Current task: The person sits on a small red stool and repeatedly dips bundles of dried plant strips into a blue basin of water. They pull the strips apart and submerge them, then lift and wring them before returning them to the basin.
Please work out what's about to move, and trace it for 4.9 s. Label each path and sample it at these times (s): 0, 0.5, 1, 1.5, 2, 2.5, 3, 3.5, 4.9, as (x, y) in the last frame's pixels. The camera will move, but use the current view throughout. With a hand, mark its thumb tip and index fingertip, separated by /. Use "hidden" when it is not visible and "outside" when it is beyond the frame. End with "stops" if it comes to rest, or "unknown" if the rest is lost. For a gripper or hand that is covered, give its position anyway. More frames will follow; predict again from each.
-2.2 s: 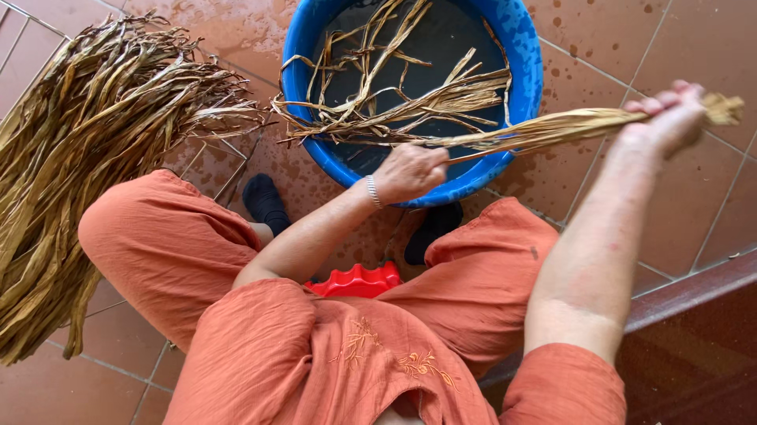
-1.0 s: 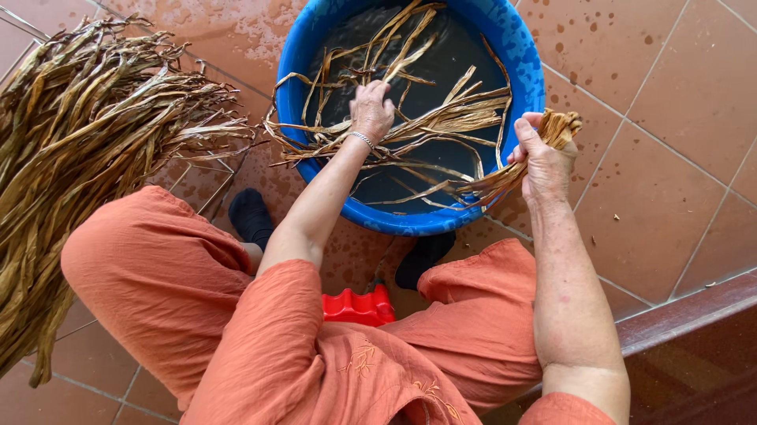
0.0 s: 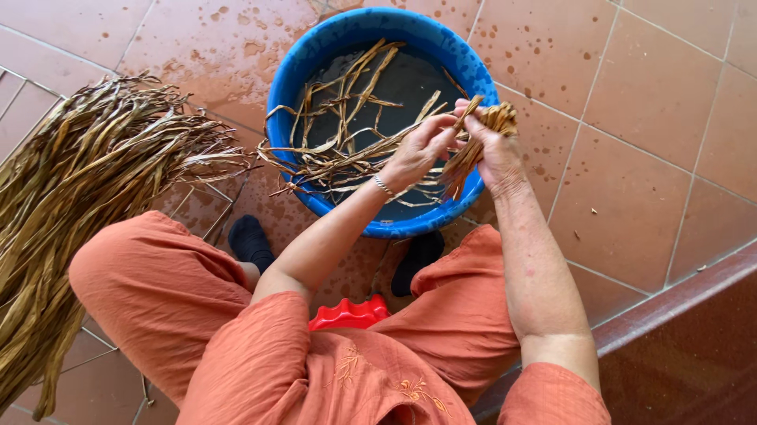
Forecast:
thick bundle of dried plant strips: (466, 159) (455, 160) (487, 128) (499, 139) (506, 169) (495, 166) (486, 176) (460, 179) (436, 152)
left hand: (450, 133)/(457, 120) (458, 122)/(466, 115) (475, 145)/(478, 143) (437, 181)/(432, 184) (372, 195)/(372, 195) (374, 161)/(375, 163) (384, 135)/(378, 133) (370, 119)/(370, 120) (430, 107)/(433, 108)
right hand: (472, 114)/(464, 106) (473, 100)/(469, 103) (537, 72)/(528, 82) (613, 87)/(606, 90) (672, 146)/(661, 145) (547, 113)/(543, 117) (510, 119)/(513, 123) (452, 122)/(448, 128) (432, 92)/(427, 92)

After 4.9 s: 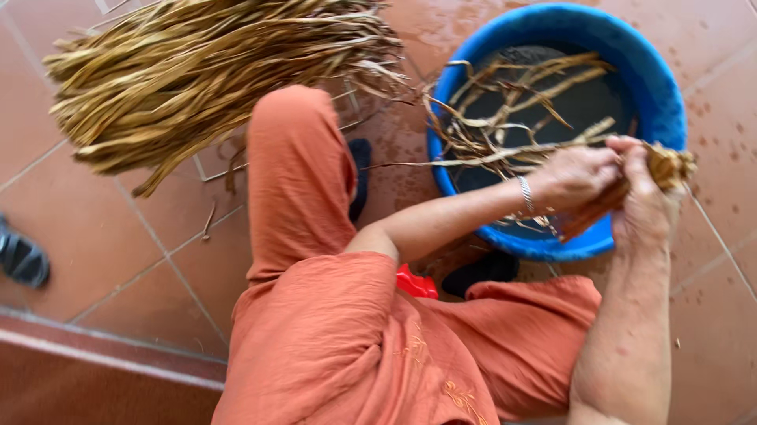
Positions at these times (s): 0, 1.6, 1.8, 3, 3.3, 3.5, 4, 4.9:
thick bundle of dried plant strips: (594, 207) (646, 271) (632, 264) (603, 240) (626, 235) (616, 231) (663, 199) (644, 221)
left hand: (625, 163)/(623, 164) (469, 204)/(466, 204) (465, 187)/(471, 188) (559, 208)/(585, 187) (570, 212)/(588, 199) (637, 189)/(639, 181) (662, 197)/(657, 189) (554, 226)/(549, 224)

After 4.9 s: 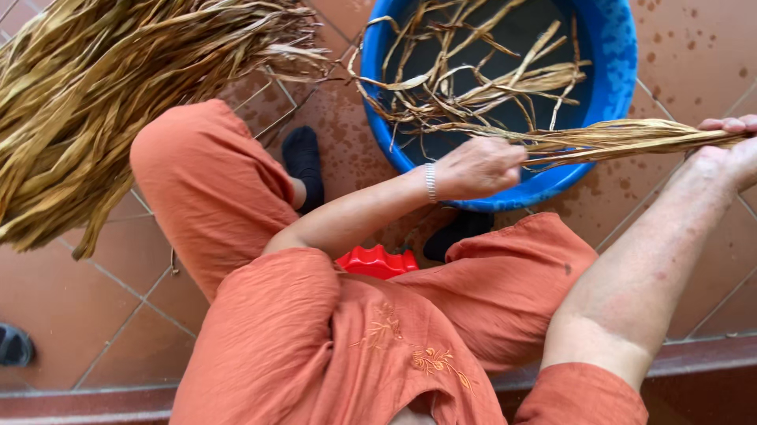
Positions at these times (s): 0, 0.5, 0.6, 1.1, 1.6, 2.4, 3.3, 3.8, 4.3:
thick bundle of dried plant strips: (603, 139) (618, 176) (621, 184) (623, 160) (521, 94) (512, 98) (538, 69) (497, 0) outside
left hand: (514, 170)/(508, 168) (447, 172)/(442, 174) (437, 163)/(431, 168) (445, 156)/(470, 113) (419, 91)/(431, 70) (443, 114)/(446, 91) unknown
right hand: outside outside outside outside (462, 111)/(465, 95) (505, 90)/(515, 89) (477, 79)/(484, 75) (531, 59)/(540, 60) (547, 42)/(564, 33)

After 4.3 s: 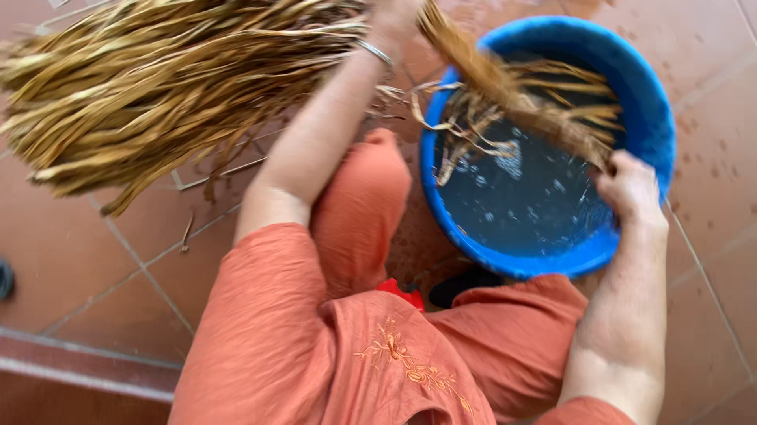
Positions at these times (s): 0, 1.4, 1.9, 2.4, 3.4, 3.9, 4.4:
thick bundle of dried plant strips: (509, 94) outside outside outside outside outside hidden
left hand: outside (71, 46)/(86, 54) (113, 35)/(104, 23) unknown
right hand: (597, 158)/(614, 155) (505, 142)/(512, 131) (485, 156)/(491, 145) (488, 169)/(494, 161) (481, 159)/(485, 153) (495, 173)/(500, 162) (519, 209)/(527, 198)

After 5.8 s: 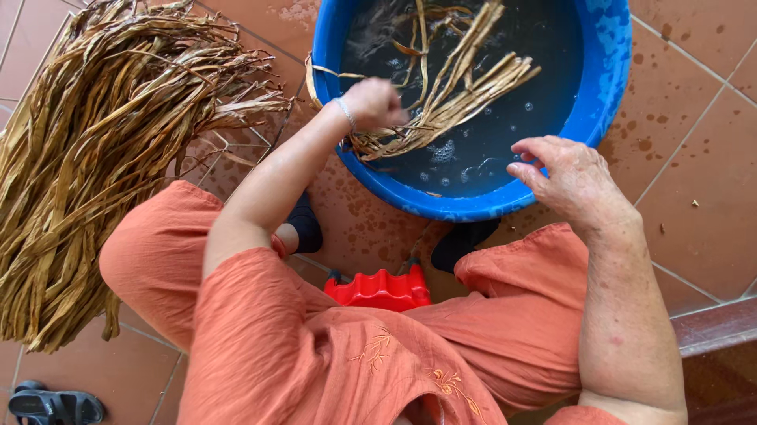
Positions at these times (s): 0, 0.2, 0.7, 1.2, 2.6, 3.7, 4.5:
thin bundle of dried plant strips: hidden (432, 55) (443, 34) (482, 76) (577, 159) (558, 207) (490, 171)
left hand: (407, 121)/(396, 115) (443, 29)/(442, 12) (498, 35)/(501, 21) (573, 94)/(575, 103) (440, 127)/(437, 130) (392, 92)/(391, 91) (451, 203)/(465, 189)
right hand: (512, 170)/(517, 150) (508, 178)/(514, 158) (531, 148)/(537, 131) (606, 82)/(587, 63) outside (644, 90)/(641, 104) (503, 77)/(499, 57)

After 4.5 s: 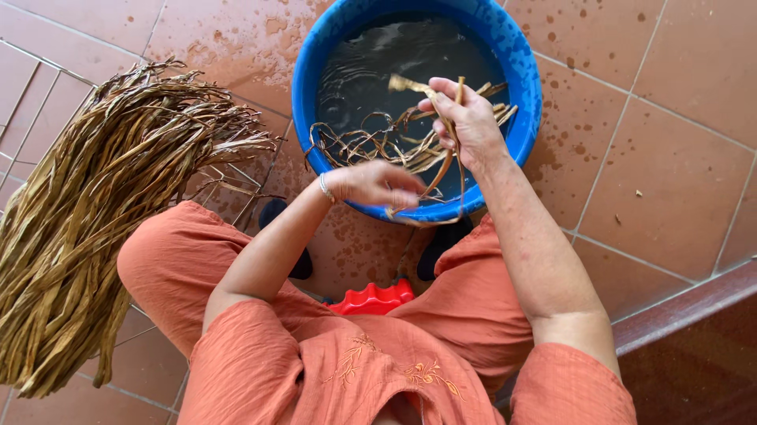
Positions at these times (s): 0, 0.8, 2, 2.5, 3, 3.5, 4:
thin bundle of dried plant strips: (444, 169) (453, 155) (531, 152) (518, 164) (520, 169) (518, 181) (503, 190)
left hand: (415, 196)/(427, 187) (471, 93)/(478, 95) (503, 168)/(500, 182) (430, 182)/(421, 189) (361, 166)/(366, 168) (404, 150)/(405, 150) (446, 63)/(446, 66)
right hand: (436, 93)/(431, 81) (487, 73)/(468, 64) (675, 80)/(662, 77) (744, 122)/(729, 129) unknown

